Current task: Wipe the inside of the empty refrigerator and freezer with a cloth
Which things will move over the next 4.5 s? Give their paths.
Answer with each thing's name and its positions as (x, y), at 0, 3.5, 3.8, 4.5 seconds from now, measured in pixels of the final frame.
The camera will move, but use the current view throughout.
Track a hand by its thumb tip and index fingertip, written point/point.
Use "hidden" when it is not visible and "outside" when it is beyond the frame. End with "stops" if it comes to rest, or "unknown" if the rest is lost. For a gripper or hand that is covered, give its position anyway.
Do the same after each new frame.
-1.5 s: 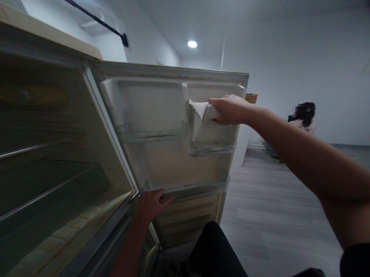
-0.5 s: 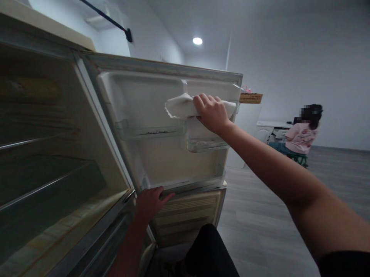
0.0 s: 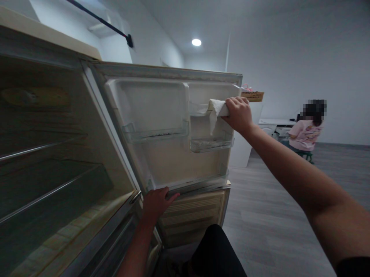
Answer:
white cloth: (217, 112) (208, 138) (208, 136) (192, 151)
left hand: (178, 193)/(166, 198) (173, 202)/(161, 205) stops
right hand: (223, 114)/(223, 105) (212, 146)/(212, 137) (215, 139)/(214, 139) (190, 159)/(186, 148)

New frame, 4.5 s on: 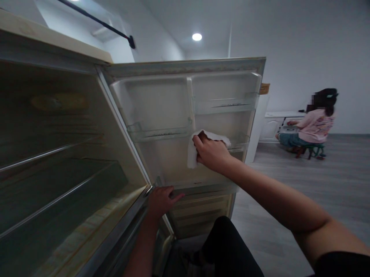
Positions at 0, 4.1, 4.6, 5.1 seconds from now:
white cloth: (199, 144) (218, 158) (205, 164) (192, 171)
white refrigerator door with clear shelves: (184, 129) (193, 125) (193, 126) (196, 125)
left hand: (184, 194)/(173, 197) (187, 189)/(178, 191) stops
right hand: (198, 152)/(193, 141) (221, 159)/(221, 155) unknown

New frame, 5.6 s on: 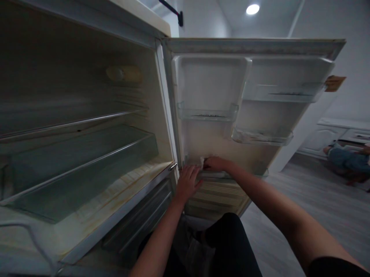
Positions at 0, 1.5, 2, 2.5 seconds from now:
white cloth: (202, 162) (206, 169) (225, 171) (314, 190)
left hand: (202, 178)/(199, 168) (177, 188)/(172, 180) (199, 183)/(198, 167) (200, 185)/(197, 167)
right hand: (206, 169)/(206, 169) (189, 175)/(189, 172) (228, 179)/(225, 174) (301, 180)/(295, 174)

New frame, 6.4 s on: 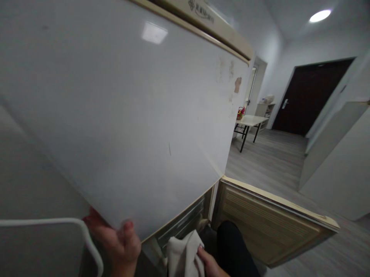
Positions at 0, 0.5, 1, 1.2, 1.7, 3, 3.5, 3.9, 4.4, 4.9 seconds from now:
white cloth: (185, 255) (200, 238) (229, 244) (227, 249) (222, 269) hidden (244, 263) (244, 256) (252, 258) (249, 255)
white refrigerator door with clear shelves: (139, 115) (157, 120) stops
white plastic freezer drawer: (182, 222) (182, 222) (182, 222) (182, 222) (182, 222) (182, 222) (182, 222) (182, 222) (189, 206) (191, 212)
left hand: (135, 216)/(89, 210) (206, 250)/(204, 238) (233, 246)/(227, 237) (235, 244)/(234, 248) outside/(226, 256) outside unknown
right hand: (198, 243)/(183, 252) (208, 235)/(194, 240) unknown

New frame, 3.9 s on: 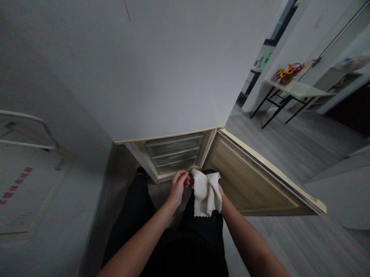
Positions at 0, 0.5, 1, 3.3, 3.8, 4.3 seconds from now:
white cloth: (206, 192) (212, 196) (210, 193) (165, 162) (177, 163) (173, 164)
white plastic freezer drawer: (174, 144) (174, 142) (174, 145) (175, 160) stops
left hand: (189, 172)/(186, 175) (173, 141)/(172, 142) (172, 149)/(172, 152) (171, 181)/(165, 173) (172, 184)/(165, 175) (172, 184)/(165, 177)
right hand: (209, 176)/(198, 183) (214, 181)/(202, 186) (211, 179)/(199, 184) (161, 159)/(163, 157) (174, 151)/(178, 151) (166, 163)/(173, 151)

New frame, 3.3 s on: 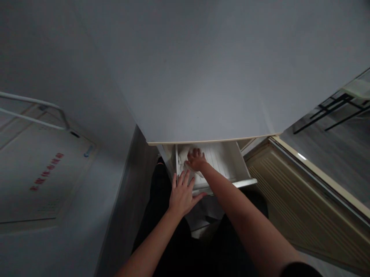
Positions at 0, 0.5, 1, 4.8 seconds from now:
white cloth: (191, 163) (203, 165) (200, 166) hidden
right hand: (188, 160)/(190, 157) (202, 152)/(204, 151) (193, 165)/(200, 150) unknown

